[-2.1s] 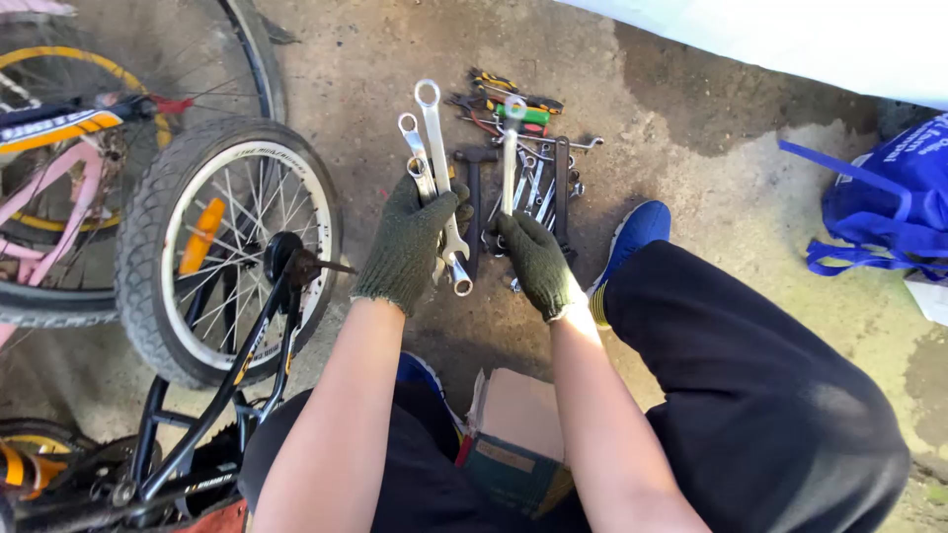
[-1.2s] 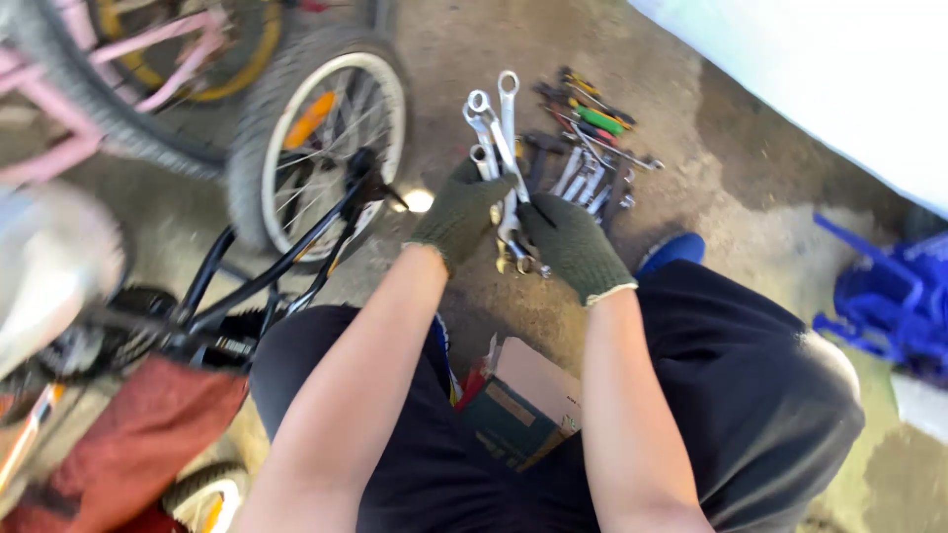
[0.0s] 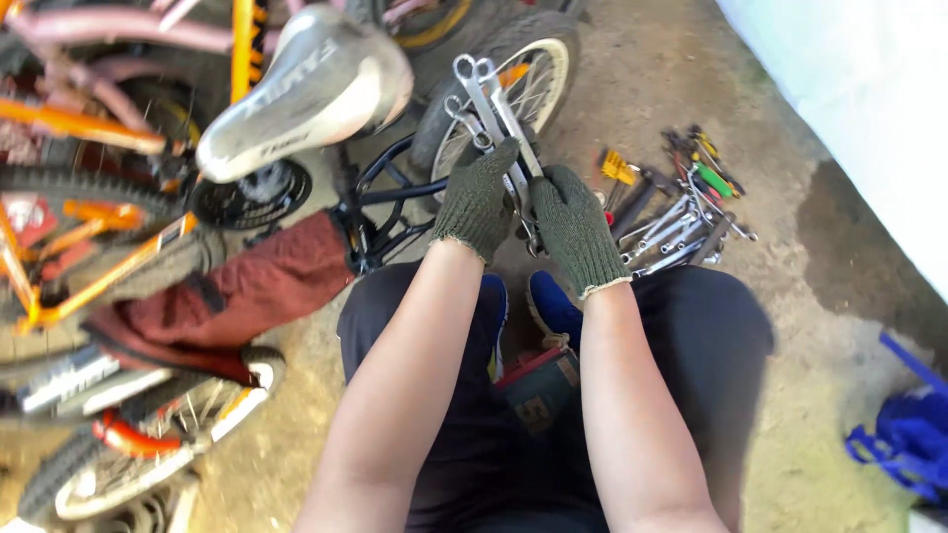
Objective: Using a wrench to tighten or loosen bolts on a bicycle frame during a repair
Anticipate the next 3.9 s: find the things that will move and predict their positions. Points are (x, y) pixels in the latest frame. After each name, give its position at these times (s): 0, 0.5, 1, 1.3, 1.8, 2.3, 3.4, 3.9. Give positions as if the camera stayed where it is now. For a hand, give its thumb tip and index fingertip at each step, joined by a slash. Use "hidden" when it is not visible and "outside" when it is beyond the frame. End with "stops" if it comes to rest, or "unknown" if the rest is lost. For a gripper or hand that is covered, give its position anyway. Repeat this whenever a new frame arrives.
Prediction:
bunch of silver wrenches: (501, 155) (418, 261) (422, 325) (378, 312) (305, 286) (284, 322) (431, 287) (479, 257)
silver offset ring wrench: (518, 141) (407, 236) (395, 314) (347, 310) (251, 274) (209, 298) (414, 267) (463, 241)
left hand: (519, 138)/(506, 127) (424, 258)/(414, 246) (419, 324)/(410, 311) (382, 312)/(369, 298) (263, 297)/(259, 275) (218, 297)/(233, 285) (410, 271)/(407, 273) (480, 236)/(467, 241)
right hand: (535, 182)/(531, 186) (448, 299)/(444, 305) (414, 380)/(426, 358) (378, 342)/(392, 339) (411, 276)/(380, 260) (381, 266)/(357, 264) (455, 281)/(437, 277) (478, 278)/(476, 283)

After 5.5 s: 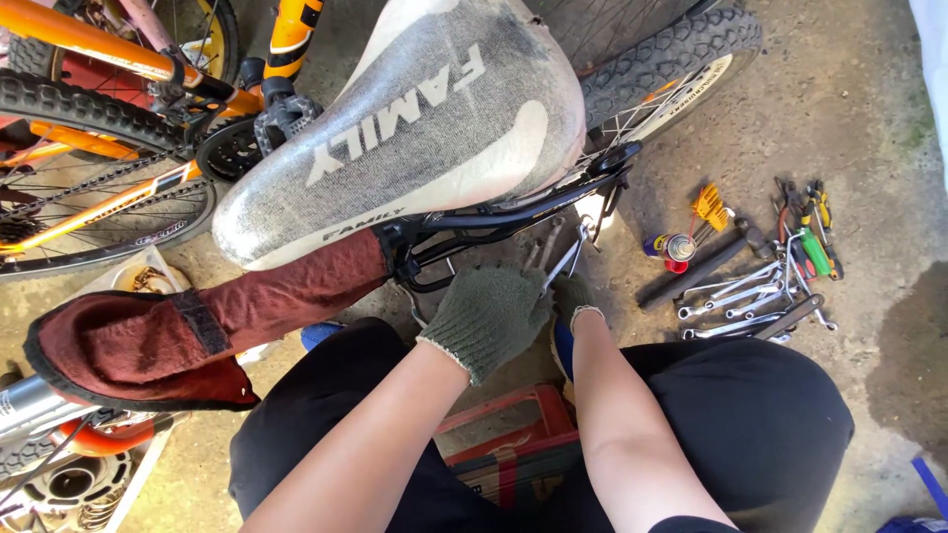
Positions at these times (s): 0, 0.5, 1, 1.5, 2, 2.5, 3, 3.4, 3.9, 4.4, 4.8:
bunch of silver wrenches: (551, 266) (528, 292) stops
silver offset ring wrench: hidden hidden (535, 258) (505, 250) (501, 236) (497, 237) (503, 213) (500, 199) (497, 187) (497, 199) (505, 280)
left hand: (541, 298)/(529, 291) (521, 296)/(502, 284) (471, 273)/(461, 240) (412, 246)/(424, 213) (424, 250)/(431, 217) (437, 234)/(452, 199) (376, 204)/(376, 170) (424, 211)/(414, 160) (430, 224)/(415, 166) (442, 215)/(429, 166) (415, 220)/(400, 201)
right hand: (552, 275)/(557, 277) (557, 266)/(560, 263) (585, 303)/(576, 282) (563, 252)/(555, 218) (548, 246)/(542, 217) (512, 255)/(506, 234) (524, 216)/(521, 205) (506, 194)/(505, 184) (507, 174)/(495, 116) (496, 202)/(492, 188) (477, 261)/(516, 266)

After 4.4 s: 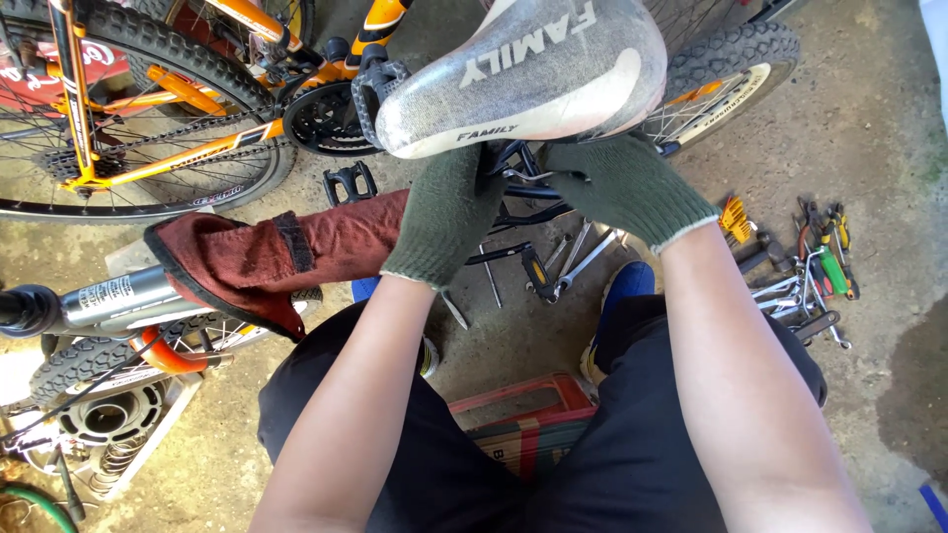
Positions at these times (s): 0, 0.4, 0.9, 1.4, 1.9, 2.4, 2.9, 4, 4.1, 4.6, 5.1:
silver offset ring wrench: (551, 175) (560, 240) (594, 219) (581, 178) (551, 221) (539, 196) (543, 179) hidden hidden hidden hidden
left hand: (506, 178)/(502, 131) (487, 176)/(473, 160) (513, 243)/(520, 221) (504, 210)/(512, 186) (508, 211)/(526, 191) (473, 184)/(492, 123) (507, 156)/(508, 126) (468, 133)/(495, 110) (465, 130)/(494, 105) (468, 136)/(505, 104) (542, 163)/(531, 115)
right hand: (550, 177)/(547, 165) (537, 220)/(571, 229) (568, 188)/(531, 179) (660, 149)/(637, 149) (561, 243)/(547, 229) (562, 212)/(540, 196) (557, 184)/(553, 162) (641, 84)/(640, 95) (649, 87)/(640, 97) (679, 99)/(656, 95) (711, 92)/(699, 112)

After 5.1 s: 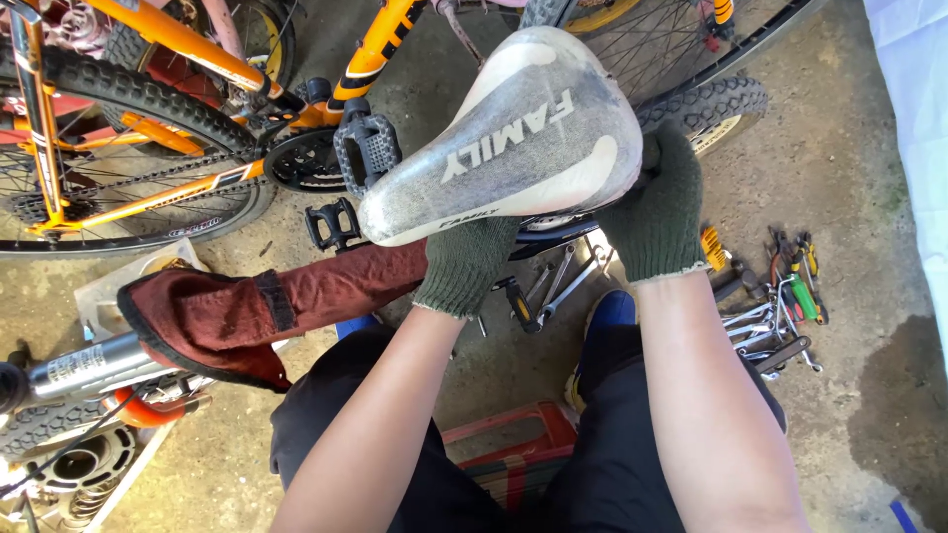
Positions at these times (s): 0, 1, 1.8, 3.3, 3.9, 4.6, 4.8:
silver offset ring wrench: hidden hidden (552, 201) (538, 205) (533, 199) stops
left hand: (517, 199)/(505, 154) (510, 197)/(501, 159) (493, 227)/(484, 166) (532, 219)/(493, 172) (511, 211)/(483, 172) (512, 199)/(484, 174) (505, 199)/(481, 174)
right hand: (676, 133)/(665, 153) (652, 127)/(591, 86) (560, 166)/(566, 141) (512, 220)/(523, 193) (534, 180)/(521, 197) (535, 180)/(532, 181) (503, 181)/(509, 185)

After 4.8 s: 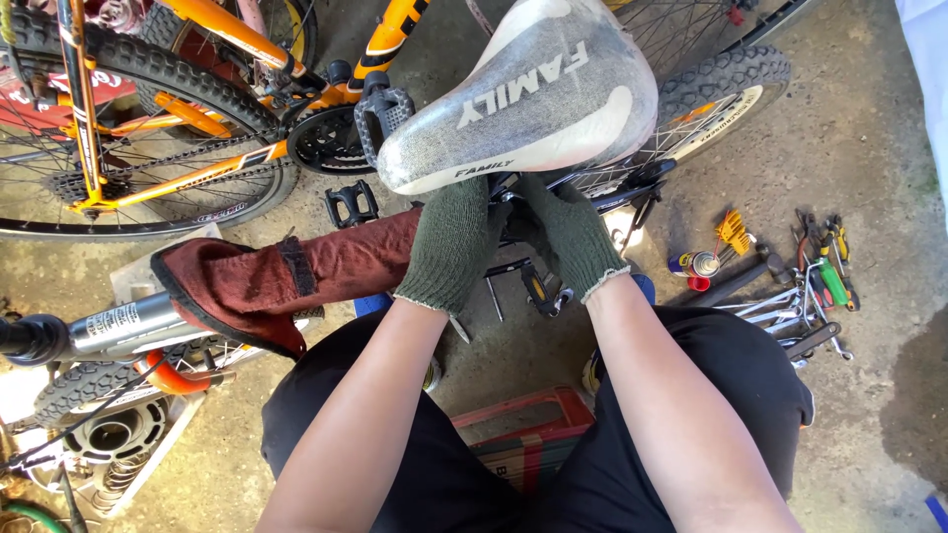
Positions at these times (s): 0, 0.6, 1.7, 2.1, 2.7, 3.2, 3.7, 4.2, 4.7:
silver offset ring wrench: (545, 185) hidden (564, 184) (562, 194) (559, 213) (575, 210) (568, 200) (563, 192) (563, 185)
left hand: (519, 189)/(495, 164) (513, 201)/(503, 160) (529, 199)/(506, 162) (532, 212)/(508, 160) (533, 223)/(506, 148) (512, 215)/(489, 151) (512, 207)/(503, 168) (517, 191)/(500, 154) (519, 198)/(502, 160)
right hand: (517, 172)/(523, 177) (527, 194)/(517, 202) (608, 131)/(618, 98) (548, 186)/(568, 149) (546, 190)/(532, 213) (658, 163)/(644, 194) (647, 163)/(628, 175) (643, 153)/(621, 167) (636, 118)/(607, 108)

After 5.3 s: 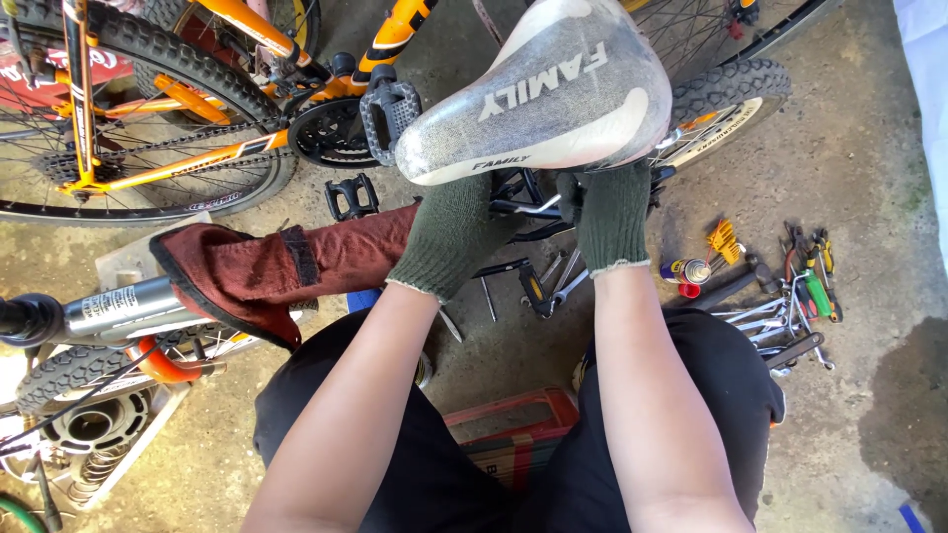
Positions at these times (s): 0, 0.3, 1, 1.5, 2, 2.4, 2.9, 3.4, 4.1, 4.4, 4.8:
silver offset ring wrench: (563, 197) (560, 201) (557, 201) (550, 196) (550, 195) (550, 191) (551, 185) (602, 198) (562, 197) (556, 193) (562, 183)
left hand: (506, 178)/(490, 143) (542, 216)/(512, 153) (511, 198)/(500, 160) (518, 206)/(503, 161) (522, 191)/(507, 162) (534, 202)/(514, 159) (539, 217)/(516, 158) (542, 209)/(516, 146) (526, 193)/(508, 151) (520, 201)/(506, 163) (526, 208)/(510, 162)
right hand: (595, 144)/(599, 131) (608, 152)/(595, 158) (590, 176)/(587, 183) (591, 173)/(579, 174) (600, 160)/(584, 173) (570, 154)/(553, 174) (543, 161)/(543, 160) (594, 183)/(558, 195) (563, 178)/(540, 185) (565, 180)/(537, 188) (536, 174)/(541, 202)

